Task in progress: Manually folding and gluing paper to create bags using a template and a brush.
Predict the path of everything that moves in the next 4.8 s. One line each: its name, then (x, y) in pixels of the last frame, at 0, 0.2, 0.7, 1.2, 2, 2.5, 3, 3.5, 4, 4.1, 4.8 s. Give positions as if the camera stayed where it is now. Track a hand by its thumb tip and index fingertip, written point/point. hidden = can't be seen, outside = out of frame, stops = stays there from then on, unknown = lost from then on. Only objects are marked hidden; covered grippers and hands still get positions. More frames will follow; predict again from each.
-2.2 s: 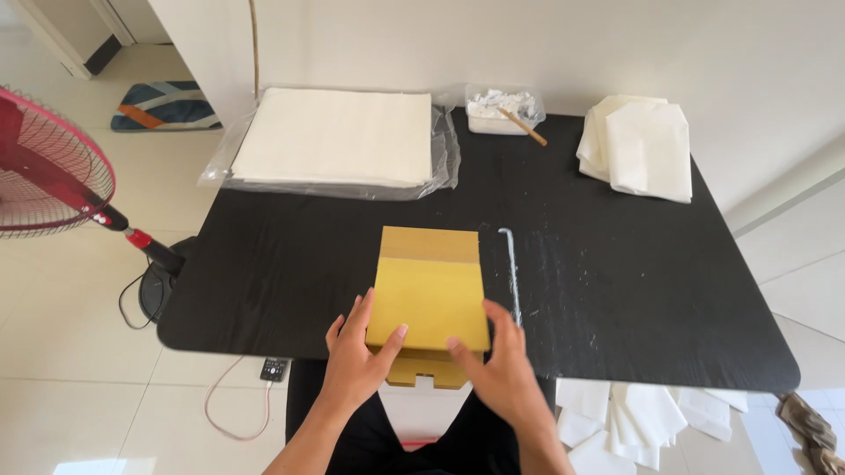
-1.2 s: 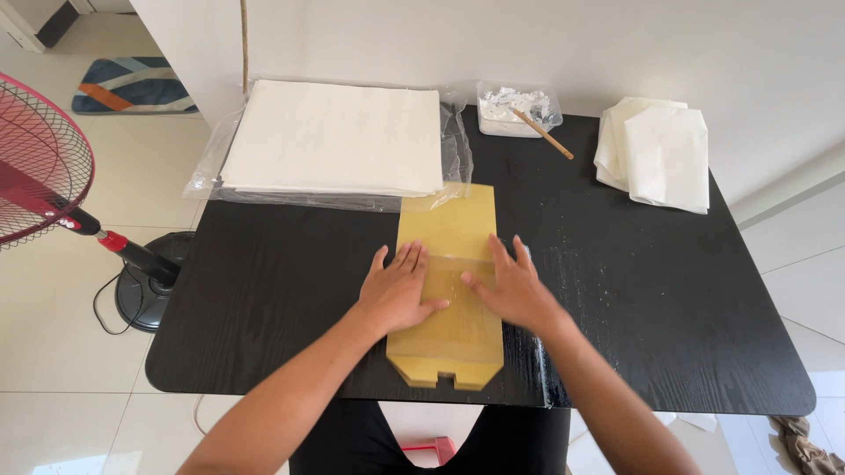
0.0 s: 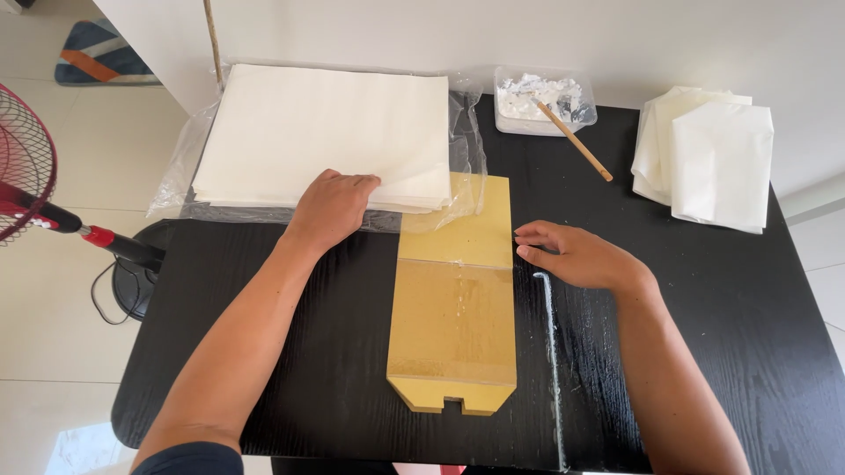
yellow cardboard template: (454, 288) (454, 288) (465, 303) (459, 301) (446, 297) (450, 293) stops
white paper sheet: (329, 136) (330, 139) (307, 306) (247, 381) (364, 379) (378, 372) (383, 373) (387, 367) stops
left hand: (367, 192)/(373, 185) (354, 199)/(352, 204) (320, 383)/(313, 398) (298, 427)/(279, 377) (363, 396)/(360, 357) (387, 387)/(359, 335) (395, 386)/(372, 333) stops
right hand: (520, 248)/(515, 238) (518, 266)/(513, 248) (474, 426)/(478, 368) (497, 395)/(487, 378) (471, 400)/(463, 388) (482, 393)/(475, 388) (484, 390)/(477, 384) (493, 386)/(485, 380) (485, 388)/(479, 383) stops

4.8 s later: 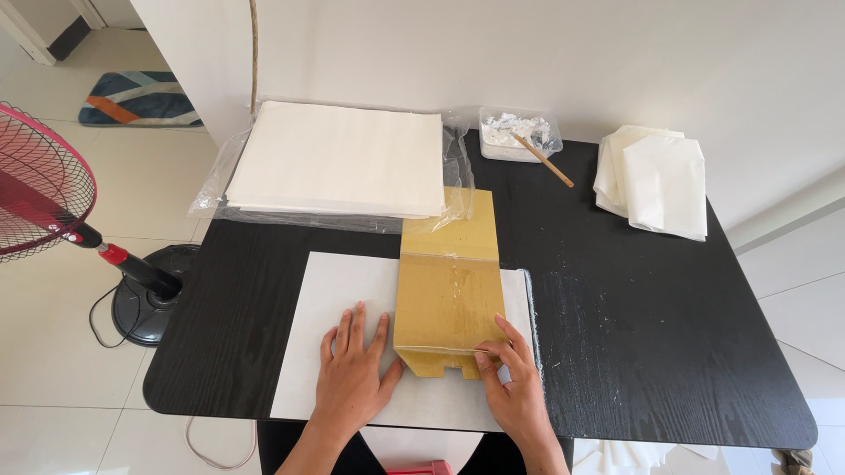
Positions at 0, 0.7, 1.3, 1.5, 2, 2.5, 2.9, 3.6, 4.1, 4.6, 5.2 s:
yellow cardboard template: (449, 281) (445, 283) (439, 283) (428, 284) (400, 291) (393, 291) (398, 289) (399, 285) (401, 296) (398, 308) (431, 298)
white paper sheet: (392, 338) (391, 339) (370, 340) (370, 340) (370, 340) (370, 340) (370, 340) (370, 340) (370, 340) (370, 340) (360, 350)
left hand: (403, 359)/(386, 316) (403, 361)/(386, 317) (398, 358)/(386, 317) (384, 354)/(377, 315) (381, 353)/(378, 315) (384, 356)/(385, 319) (384, 356)/(383, 319) (382, 359)/(379, 322) (383, 358)/(380, 325) (325, 368)/(291, 336) (285, 341)/(276, 309)
right hand: (480, 358)/(475, 355) (477, 358)/(473, 355) (477, 356)/(472, 354) (470, 358)/(464, 355) (464, 366)/(455, 364) (457, 362)/(455, 359) (454, 367)/(454, 364) (453, 367)/(450, 367) (454, 368)/(448, 366) (452, 373)/(450, 373) (451, 378)/(452, 346)

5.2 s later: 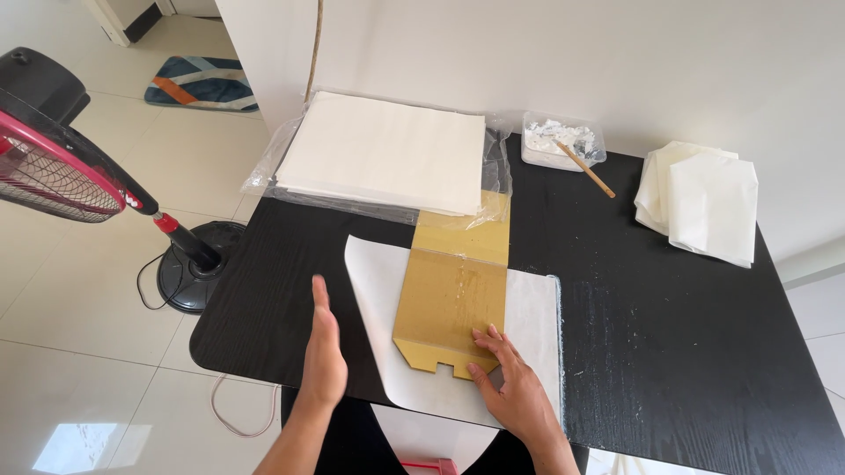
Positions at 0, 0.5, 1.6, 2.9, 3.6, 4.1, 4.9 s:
white paper sheet: (388, 330) (409, 328) (450, 343) (454, 345) (454, 346) (453, 338) (450, 338)
left hand: (321, 312)/(314, 283) (398, 300)/(375, 280) (431, 328)/(444, 280) (446, 337)/(452, 275) (448, 343)/(454, 276) (450, 355)/(453, 282) (434, 438)/(401, 354)
right hand: (471, 370)/(475, 340) (469, 370)/(474, 337) (479, 363)/(475, 340) (486, 380)/(477, 364) (482, 393)/(479, 370) (462, 344)/(473, 329) (458, 338)/(475, 332)

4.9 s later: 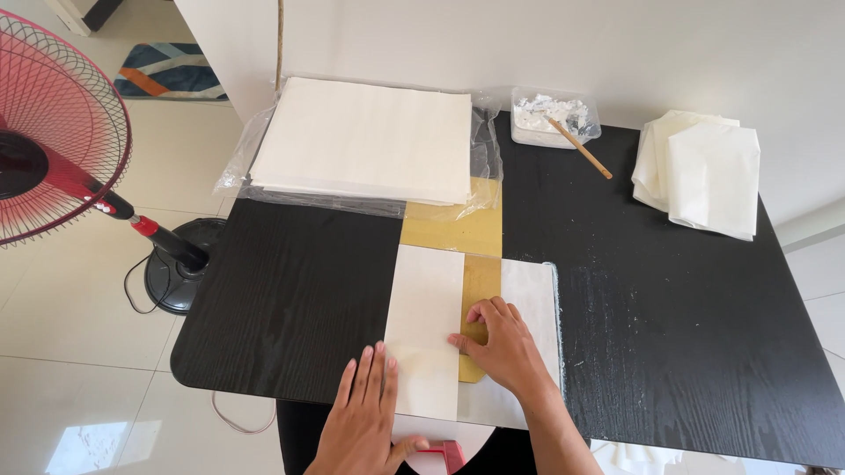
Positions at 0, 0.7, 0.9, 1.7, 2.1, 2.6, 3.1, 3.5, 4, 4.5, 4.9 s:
left hand: (433, 441)/(394, 358) (405, 400)/(408, 383) (444, 359)/(436, 295) (446, 357)/(440, 286) (446, 357)/(439, 286) (448, 360)/(440, 285) (449, 354)/(446, 287) (473, 361)/(459, 292) (467, 362)/(458, 293) (459, 361)/(459, 289) (459, 362)/(458, 287)
right hand: (453, 337)/(471, 329) (451, 339)/(471, 332) (453, 345)/(468, 328) (488, 307)/(517, 268) (521, 291)/(549, 280) (512, 306)/(513, 335) (453, 306)/(457, 329) (470, 295)/(463, 326) (496, 341)/(493, 314) (489, 408)/(499, 337) (483, 416)/(497, 343)

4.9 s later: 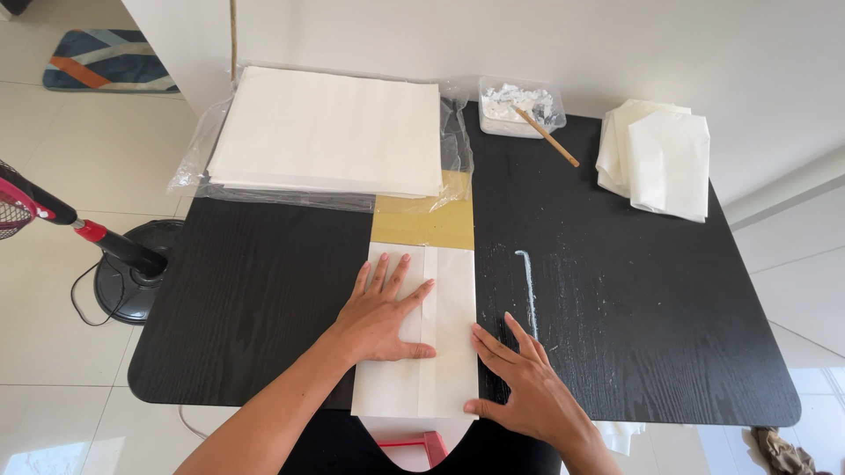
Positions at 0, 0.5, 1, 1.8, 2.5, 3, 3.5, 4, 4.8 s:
yellow cardboard template: (422, 223) (422, 223) (412, 223) (442, 264) (446, 269) (447, 269) (450, 265) (423, 225) (423, 225)
left hand: (437, 355)/(433, 280) (435, 351)/(420, 283) (417, 304)/(401, 257) (426, 312)/(407, 261) (427, 323)/(414, 269) (430, 320)/(416, 267) (434, 316)/(419, 264) stops
right hand: (463, 406)/(473, 333) (462, 288)/(462, 258) (423, 432)/(449, 331) (514, 405)/(527, 370) (519, 394)/(523, 382) (526, 401)/(520, 390) (527, 395)/(523, 387) (541, 389)/(538, 379) (560, 130)/(563, 116)

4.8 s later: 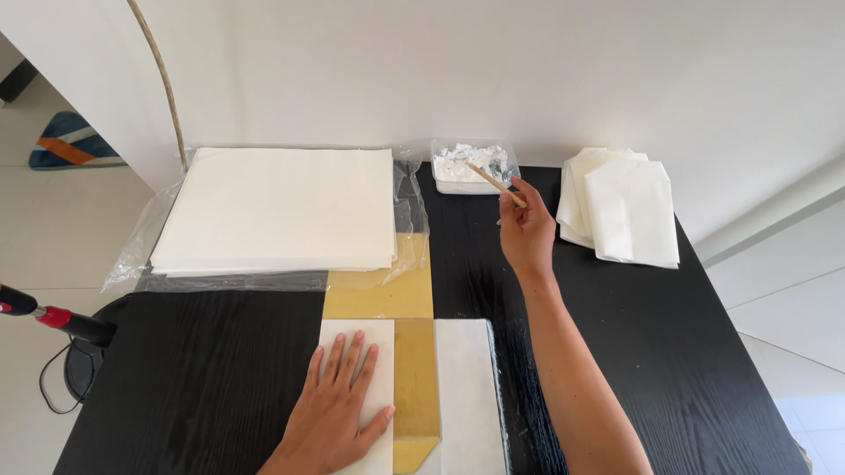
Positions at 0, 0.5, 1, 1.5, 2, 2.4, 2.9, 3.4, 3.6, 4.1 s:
wooden glue brush: (496, 185) (509, 178) (577, 249) (638, 397) (587, 394) (563, 388) (557, 379) (565, 366) (569, 365) (573, 360)
left hand: (392, 410)/(376, 347) (393, 407)/(376, 347) (391, 395)/(374, 348) (460, 367)/(465, 341) (457, 382)/(461, 348) stops
right hand: (506, 197)/(509, 181) (509, 178)/(503, 173) (629, 249)/(615, 251) (728, 435)/(681, 409) (591, 395)/(570, 380) (542, 373)/(539, 365) (538, 362)/(525, 352) (529, 347)/(528, 342) (539, 351)/(534, 350) (542, 348)/(535, 352)

